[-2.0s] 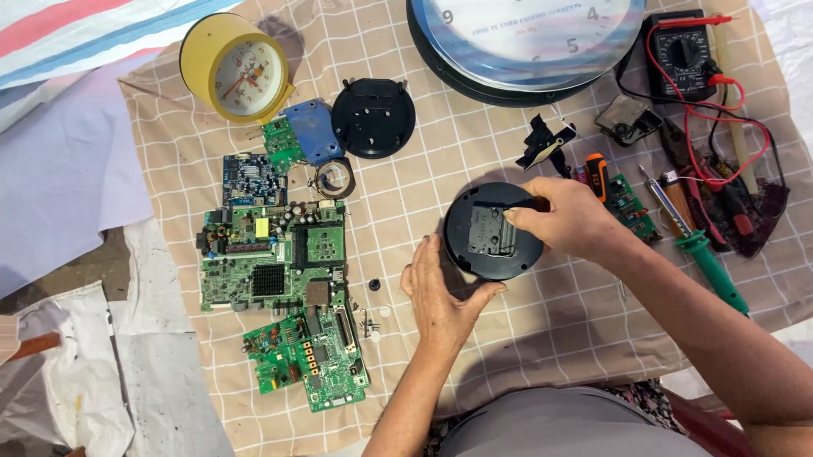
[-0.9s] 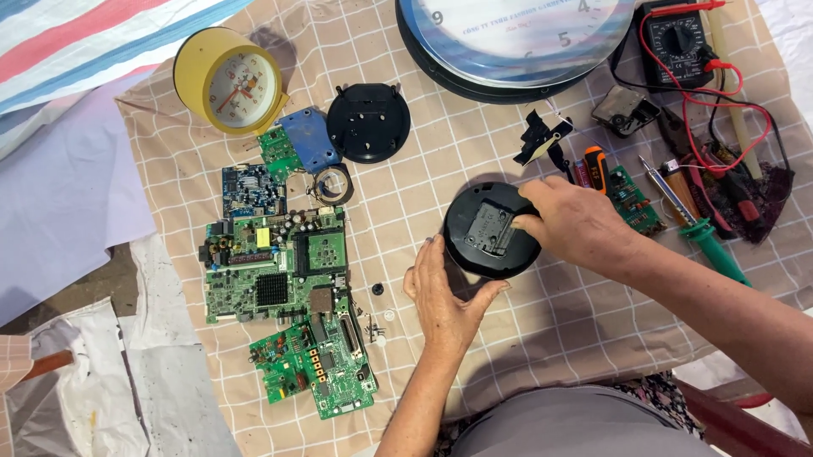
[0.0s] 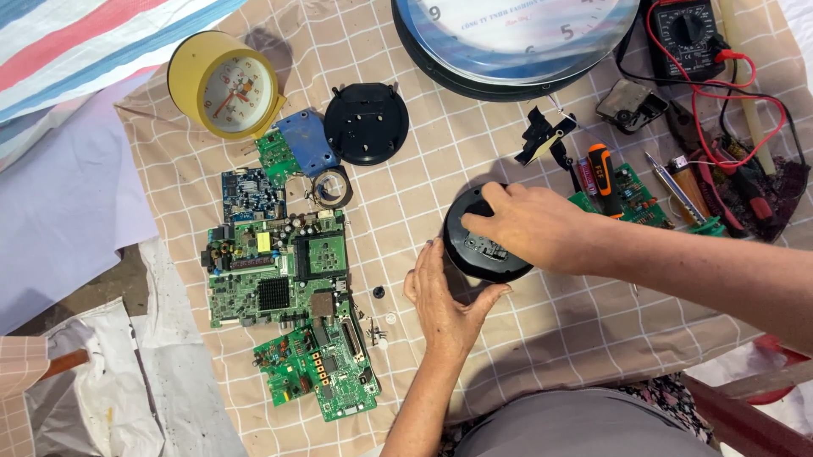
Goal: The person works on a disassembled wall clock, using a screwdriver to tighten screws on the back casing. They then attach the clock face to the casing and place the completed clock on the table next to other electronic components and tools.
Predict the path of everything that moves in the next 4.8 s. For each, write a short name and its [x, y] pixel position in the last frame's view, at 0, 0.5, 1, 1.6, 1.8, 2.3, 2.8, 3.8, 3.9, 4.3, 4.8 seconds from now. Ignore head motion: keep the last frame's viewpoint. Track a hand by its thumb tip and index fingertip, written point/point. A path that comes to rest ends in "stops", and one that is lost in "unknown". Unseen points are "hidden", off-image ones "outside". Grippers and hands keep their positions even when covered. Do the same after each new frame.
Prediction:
right hand: [512, 225]/[465, 218] [523, 242]/[484, 225] [521, 250]/[479, 230] [524, 256]/[486, 229] [525, 253]/[490, 221] [519, 259]/[489, 221] [523, 236]/[479, 230] [531, 246]/[477, 239] [531, 246]/[476, 240] [504, 272]/[481, 214] [506, 267]/[479, 215]

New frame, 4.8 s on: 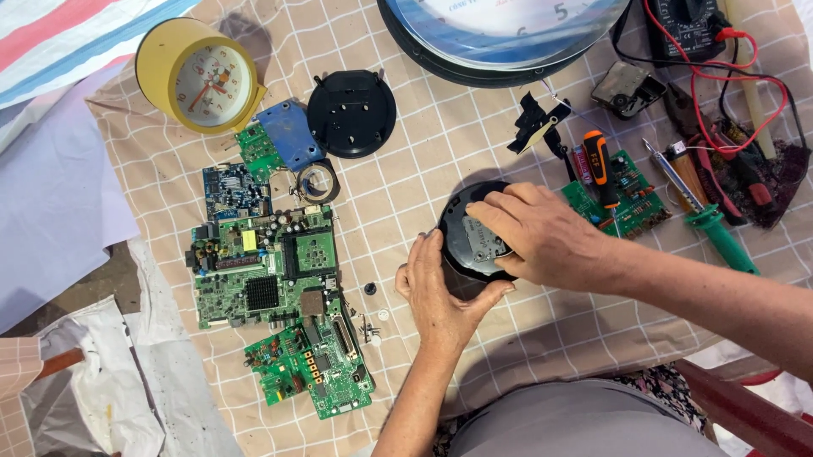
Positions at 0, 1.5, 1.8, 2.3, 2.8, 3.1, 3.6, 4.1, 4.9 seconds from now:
right hand: [499, 261]/[470, 208] [489, 256]/[479, 203] [491, 256]/[475, 203] [491, 253]/[479, 200] [500, 253]/[472, 199] [502, 252]/[466, 205] [498, 261]/[463, 207] [500, 254]/[462, 203] [510, 241]/[468, 225]

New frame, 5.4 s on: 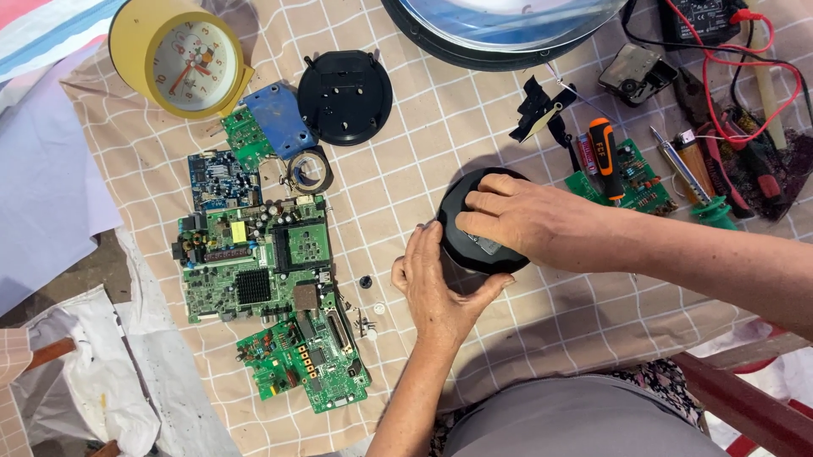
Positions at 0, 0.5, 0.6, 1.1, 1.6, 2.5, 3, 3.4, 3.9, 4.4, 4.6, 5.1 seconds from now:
round black clock back cover with movement: [486, 221] [487, 221] [487, 220] [487, 221] [487, 221] [503, 218] [501, 217] [498, 218] [497, 219] [492, 218] stops
orange and black screwdriver: [614, 188] [614, 188] [614, 188] [614, 188] [614, 188] [605, 182] [696, 183] [655, 212] [632, 209] [673, 175] [679, 171] [665, 160]
left hand: [508, 280]/[439, 226] [509, 280]/[439, 226] [509, 280]/[439, 226] [510, 281]/[439, 227] [508, 281]/[440, 227] [514, 257]/[459, 209] [518, 250]/[474, 208] [522, 251]/[480, 221] [515, 248]/[479, 221] [505, 248]/[472, 225] stops
right hand: [512, 227]/[468, 227] [516, 238]/[476, 192] [514, 236]/[472, 192] [514, 238]/[476, 194] [515, 237]/[475, 199] [605, 199]/[619, 169] [688, 215]/[681, 186] [624, 214]/[650, 198] [598, 213]/[619, 223] [657, 170]/[661, 169] [661, 169]/[666, 168] [640, 166]/[653, 168]

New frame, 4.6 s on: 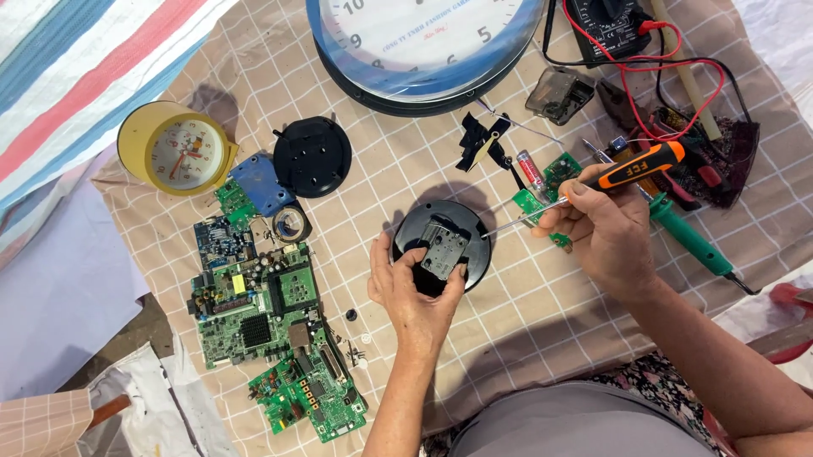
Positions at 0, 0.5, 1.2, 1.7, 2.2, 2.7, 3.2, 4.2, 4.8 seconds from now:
orange and black screwdriver: [593, 184] [579, 176] [567, 189] [552, 194] [545, 203] stops
left hand: [464, 269]/[424, 256] [465, 270]/[428, 261] [469, 260]/[430, 258] [389, 291]/[376, 282] [428, 290]/[393, 273] [429, 291]/[391, 278] [433, 289]/[411, 280] [432, 295]/[411, 282] [420, 296]/[396, 273]
right hand: [575, 185]/[581, 183] [558, 185]/[571, 185] [547, 195]/[563, 199] [540, 204]/[561, 196] [456, 254]/[418, 248] [449, 249]/[432, 248] [448, 255]/[435, 253] [463, 253]/[437, 251] [467, 257]/[441, 261]

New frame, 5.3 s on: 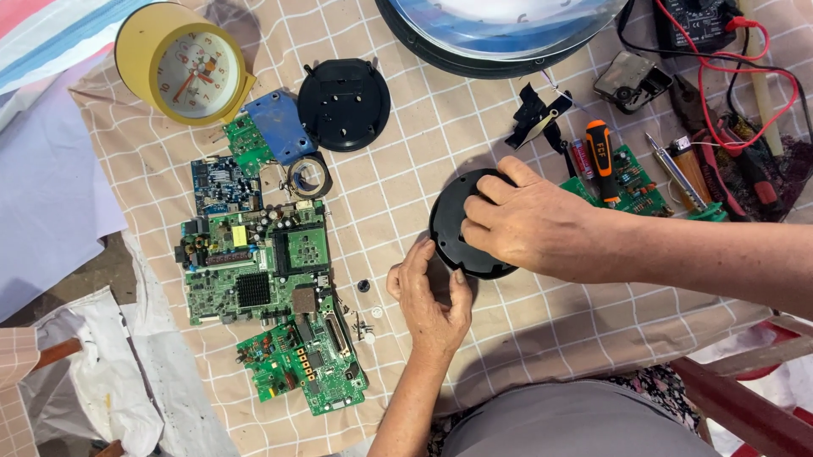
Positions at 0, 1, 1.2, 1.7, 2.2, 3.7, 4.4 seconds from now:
left hand: [457, 271]/[432, 242] [463, 272]/[434, 242] [464, 272]/[436, 242] [465, 272]/[437, 243] [467, 271]/[437, 242] [470, 271]/[439, 242] [503, 262]/[465, 196]
right hand: [493, 227]/[483, 227] [510, 235]/[482, 236] [507, 235]/[480, 237] [485, 258]/[463, 207] [490, 253]/[470, 202] [495, 249]/[459, 214] [601, 203]/[616, 178]

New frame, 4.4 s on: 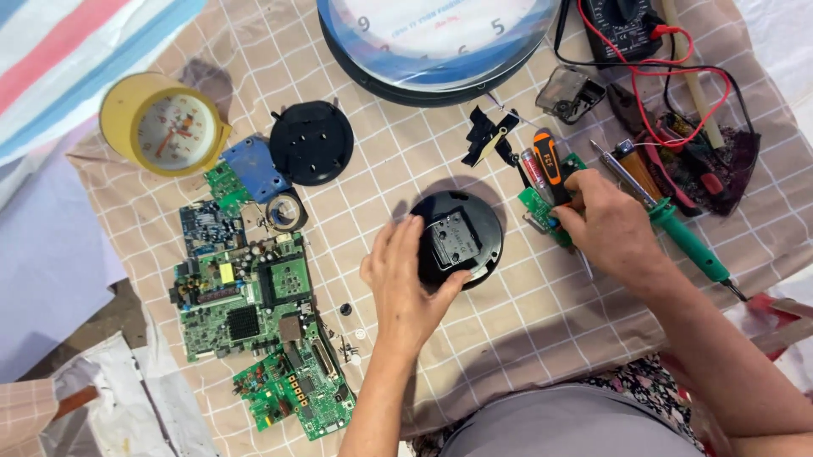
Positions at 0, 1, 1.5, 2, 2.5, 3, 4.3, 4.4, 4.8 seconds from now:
orange and black screwdriver: [560, 194] [656, 221] [578, 272] [608, 226] [640, 246] [640, 233] [567, 210] [557, 207] [493, 184]
left hand: [467, 276]/[420, 219] [467, 267]/[447, 203] [463, 268]/[447, 204] [463, 260]/[441, 201] [465, 260]/[435, 199] [475, 258]/[438, 199] [479, 237]/[433, 203] [483, 241]/[431, 206] [473, 295]/[384, 250]
right hand: [559, 211]/[569, 186] [603, 229]/[614, 215] [535, 267]/[554, 262] [571, 222]/[582, 220] [600, 240]/[617, 232] [598, 232]/[613, 222] [545, 226]/[558, 213] [545, 227]/[559, 206] [484, 237]/[491, 202]

